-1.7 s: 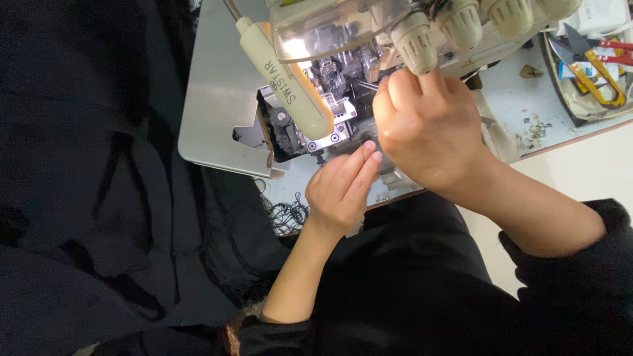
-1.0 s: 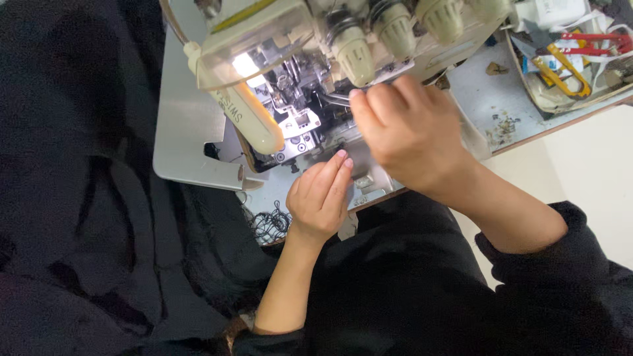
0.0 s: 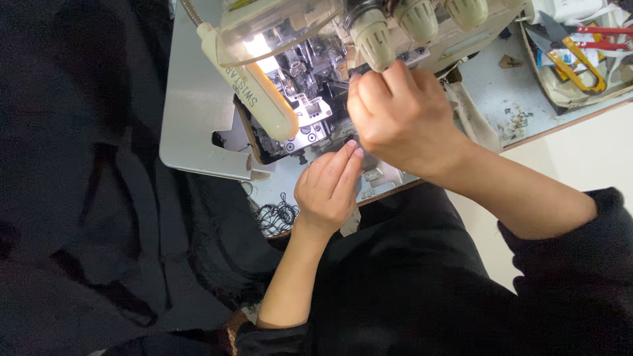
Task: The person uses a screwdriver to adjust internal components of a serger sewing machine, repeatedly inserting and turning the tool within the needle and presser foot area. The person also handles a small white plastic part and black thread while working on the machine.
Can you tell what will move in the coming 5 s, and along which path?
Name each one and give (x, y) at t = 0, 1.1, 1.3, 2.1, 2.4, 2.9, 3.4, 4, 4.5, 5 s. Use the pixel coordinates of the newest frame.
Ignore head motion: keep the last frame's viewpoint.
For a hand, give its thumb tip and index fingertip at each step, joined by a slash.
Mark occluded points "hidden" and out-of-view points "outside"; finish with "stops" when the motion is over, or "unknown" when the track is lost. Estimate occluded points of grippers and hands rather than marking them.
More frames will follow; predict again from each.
metal tweezers: (342, 85) (388, 140) (360, 91) (358, 92) (357, 92) (389, 117) (350, 82) (371, 119) (370, 123) (369, 126)
clump of dark lint and thread: (342, 135) (344, 138) (343, 139) (330, 147) (336, 140) (337, 137) (341, 136) (341, 137) (329, 146) (334, 141)
right hand: (365, 100)/(367, 91) (413, 145)/(401, 127) (392, 111)/(381, 83) (361, 83)/(364, 97) (385, 103)/(379, 92) (418, 131)/(408, 113) (377, 98)/(383, 96) (398, 133)/(394, 112) (370, 103)/(392, 110) (400, 128)/(412, 130)

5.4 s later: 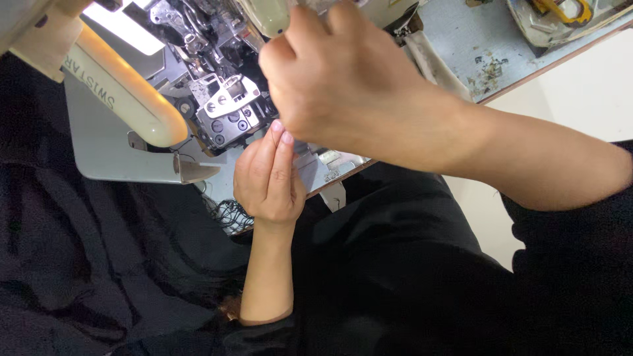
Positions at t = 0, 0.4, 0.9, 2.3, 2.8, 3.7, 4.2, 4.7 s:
metal tweezers: (307, 108) (317, 115) (327, 122) (254, 65) (282, 74) (336, 125) (261, 54) (311, 91)
clump of dark lint and thread: (265, 129) (271, 125) (278, 120) (272, 134) (286, 123) (281, 120) stops
left hand: (288, 145)/(285, 132) (290, 145)/(283, 134) (288, 144)/(281, 131) (302, 154)/(300, 139) (300, 154)/(303, 130) (296, 146)/(295, 129) (296, 151)/(297, 127) (291, 148)/(291, 127)
right hand: (313, 74)/(336, 74) (303, 86)/(313, 80) (361, 130)/(352, 119) (311, 86)/(322, 92) (326, 85)/(307, 62) (378, 131)/(354, 112) (291, 60)/(283, 50) (363, 99)/(340, 84)

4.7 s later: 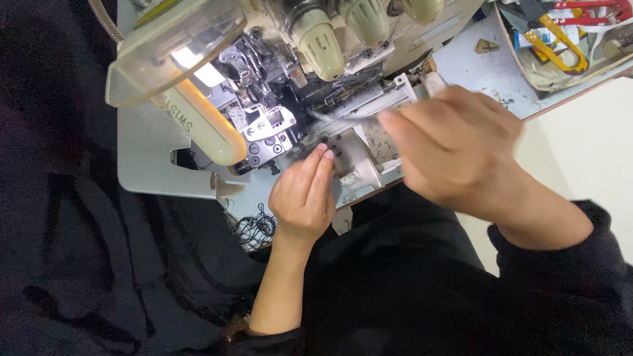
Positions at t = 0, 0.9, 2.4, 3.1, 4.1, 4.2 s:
metal tweezers: (356, 120) (295, 88) (376, 150) (390, 139) (360, 133) (343, 123)
clump of dark lint and thread: (315, 142) (298, 157) (305, 147) (304, 147) (310, 153) (311, 154)
left hand: (322, 168)/(325, 150) (327, 171)/(328, 157) (313, 166)/(308, 154) (313, 166)/(308, 156) (325, 175)/(323, 163) (326, 174)/(323, 162)
right hand: (400, 128)/(385, 115) (327, 105)/(343, 116) (399, 159)/(390, 150) (414, 152)/(403, 145) (384, 141)/(374, 130) (375, 142)/(364, 127)

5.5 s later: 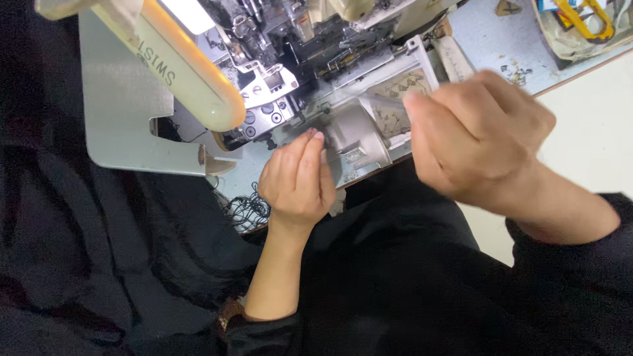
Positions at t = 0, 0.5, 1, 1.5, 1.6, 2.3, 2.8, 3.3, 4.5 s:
metal tweezers: (390, 102) (341, 64) (321, 49) (321, 58) (351, 67) (431, 119) (358, 65) (431, 131) (431, 168)
clump of dark lint and thread: (307, 127) (308, 127) (307, 126) (301, 129) (302, 130) (325, 128) (345, 140) (356, 143) (371, 159)
left hand: (319, 146)/(316, 131) (320, 144)/(316, 132) (320, 143)/(316, 131) (318, 145)/(314, 133) (318, 146)/(314, 134) (332, 153)/(336, 138) (358, 163)/(361, 149) (353, 162)/(369, 141) (389, 190)/(391, 189)
right hand: (407, 105)/(397, 92) (384, 80)/(369, 58) (356, 47)/(357, 57) (367, 85)/(366, 75) (400, 80)/(390, 72) (415, 123)/(414, 108) (322, 101)/(316, 108) (390, 158)/(381, 162) (385, 168)/(379, 159)

